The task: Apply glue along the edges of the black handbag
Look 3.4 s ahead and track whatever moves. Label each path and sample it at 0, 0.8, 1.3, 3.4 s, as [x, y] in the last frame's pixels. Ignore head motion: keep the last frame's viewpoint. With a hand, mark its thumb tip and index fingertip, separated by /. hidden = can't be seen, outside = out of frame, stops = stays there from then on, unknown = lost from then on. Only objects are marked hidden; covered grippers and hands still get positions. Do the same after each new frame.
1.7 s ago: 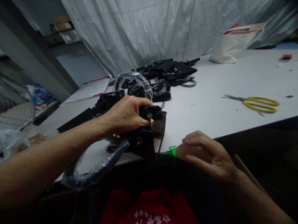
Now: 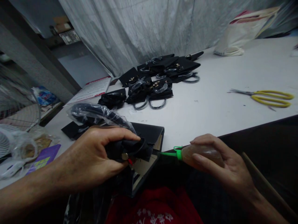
black handbag with beige side panels: [128, 152] [130, 159] [129, 160] [125, 162]
glue bottle with green nozzle: [198, 156] [194, 160] [194, 159] [208, 182]
left hand: [133, 160]/[143, 144] [133, 174]/[144, 156] [131, 175]/[144, 157] [124, 185]/[132, 164]
right hand: [194, 154]/[195, 147] [189, 162]/[190, 152] [190, 157]/[190, 148] [200, 178]/[196, 166]

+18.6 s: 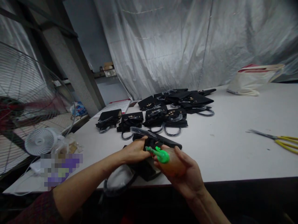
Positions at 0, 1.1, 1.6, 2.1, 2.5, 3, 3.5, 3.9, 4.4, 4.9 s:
black handbag with beige side panels: hidden [152, 144] [165, 150] [150, 168] [161, 181] [159, 179] stops
glue bottle with green nozzle: [171, 164] [222, 185] [232, 186] [243, 186] [252, 187] [221, 155] [218, 151] [220, 153] [216, 150] [221, 156]
right hand: [173, 147]/[164, 147] [230, 171]/[209, 169] unknown

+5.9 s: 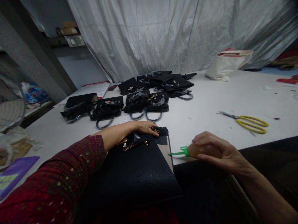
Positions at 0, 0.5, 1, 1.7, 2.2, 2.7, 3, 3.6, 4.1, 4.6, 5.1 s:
black handbag with beige side panels: [135, 168] [133, 167] [131, 167] [131, 169] [131, 165] [135, 144] [135, 147] [135, 152] [136, 157] [136, 162] [137, 164]
glue bottle with green nozzle: [201, 151] [204, 158] [208, 165] [219, 185] [220, 185] [208, 170] [208, 167] [204, 165] [207, 169] [206, 173] [207, 173]
left hand: [158, 137]/[156, 136] [158, 136]/[155, 135] [159, 137]/[157, 136] [159, 137]/[157, 135] [159, 131]/[159, 128] [156, 119]/[157, 115] [151, 121]/[157, 117] [152, 122]/[157, 119] [153, 125]/[160, 120] [155, 129]/[160, 125] [154, 133]/[159, 129]
right hand: [197, 153]/[195, 145] [202, 163]/[201, 154] [206, 173]/[206, 162] [215, 190]/[213, 176] [216, 191]/[215, 176] [202, 174]/[203, 164] [203, 171]/[205, 162] [200, 171]/[200, 161] [201, 169]/[201, 159] [203, 178]/[204, 168] [204, 182]/[204, 170]

